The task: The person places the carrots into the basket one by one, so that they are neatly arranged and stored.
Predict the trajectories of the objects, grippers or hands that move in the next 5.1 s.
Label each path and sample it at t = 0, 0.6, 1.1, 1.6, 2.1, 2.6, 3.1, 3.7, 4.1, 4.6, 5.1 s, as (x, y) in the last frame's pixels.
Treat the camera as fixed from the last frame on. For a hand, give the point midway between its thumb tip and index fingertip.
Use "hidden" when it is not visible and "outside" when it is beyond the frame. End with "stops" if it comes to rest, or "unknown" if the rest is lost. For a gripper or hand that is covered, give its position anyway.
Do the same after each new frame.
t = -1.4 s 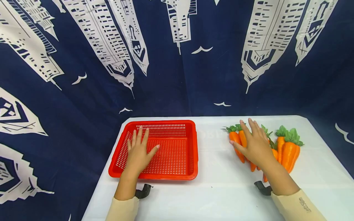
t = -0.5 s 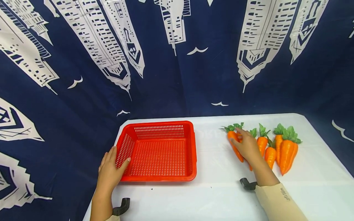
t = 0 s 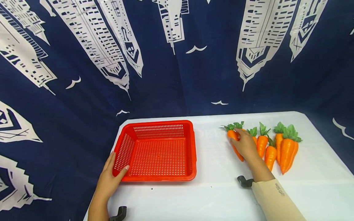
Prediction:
red plastic basket: (155, 152) (155, 151) (156, 151) (157, 151) (163, 152) (172, 153) (178, 154) stops
slender orange carrot: (235, 143) (235, 143) (234, 142) (233, 141) (231, 135) (221, 129) (203, 127) (182, 138) (180, 146) (181, 155) (182, 158)
right hand: (237, 133) (237, 135) (237, 134) (236, 131) (233, 123) (225, 117) (205, 115) (185, 126) (182, 135) (183, 147) (184, 149)

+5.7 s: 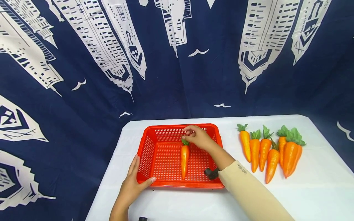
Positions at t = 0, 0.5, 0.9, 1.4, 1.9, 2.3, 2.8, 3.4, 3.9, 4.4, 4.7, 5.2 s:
slender orange carrot: (246, 145) (246, 145) (246, 145) (246, 145) (246, 145) (246, 145) (242, 142) (243, 142) (243, 138) (241, 134) (235, 132) (220, 128)
right hand: (187, 134) (200, 122) (218, 114) (236, 118) (247, 127) (247, 129) (248, 132) (248, 132) (251, 127) (250, 123) (243, 119) (226, 115)

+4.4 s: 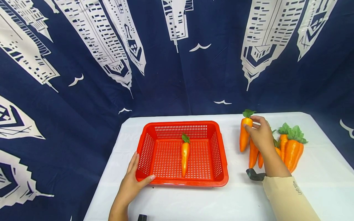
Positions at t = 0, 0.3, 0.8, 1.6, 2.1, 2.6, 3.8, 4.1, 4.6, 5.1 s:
slender orange carrot: (244, 133) (239, 131) (223, 128) (199, 132) (193, 141) (193, 152) (192, 158) stops
right hand: (252, 121) (245, 117) (227, 113) (203, 118) (196, 129) (195, 142) (192, 141) (195, 131) (201, 122) (222, 119)

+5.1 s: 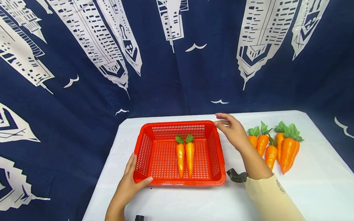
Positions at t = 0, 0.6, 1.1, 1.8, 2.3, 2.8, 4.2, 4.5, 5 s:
orange carrot with green leaves: (253, 142) (253, 142) (253, 142) (253, 142) (252, 151) (250, 152) (241, 144) (235, 139) (225, 134)
right hand: (219, 118) (240, 122) (250, 130) (254, 137) (253, 139) (248, 141) (241, 132) (237, 126) (226, 120)

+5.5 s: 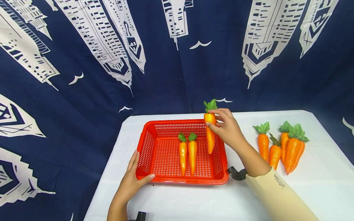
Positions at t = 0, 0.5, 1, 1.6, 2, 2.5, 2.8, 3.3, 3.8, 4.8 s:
orange carrot with green leaves: (210, 132) (196, 134) (188, 139) (188, 147) (188, 151) (188, 156) stops
right hand: (211, 118) (197, 120) (190, 127) (188, 136) (188, 141) (190, 146) (189, 141) (191, 127) (207, 120) (250, 124)

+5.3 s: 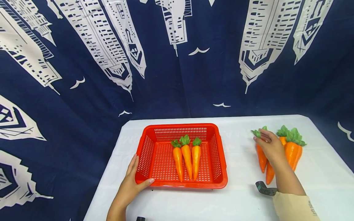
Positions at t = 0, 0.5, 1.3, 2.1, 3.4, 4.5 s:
orange carrot with spreading leaves: (262, 155) (262, 155) (262, 153) (256, 143) (215, 133) (186, 141)
right hand: (261, 132) (266, 135) (264, 141) (262, 131) (219, 119) (186, 129)

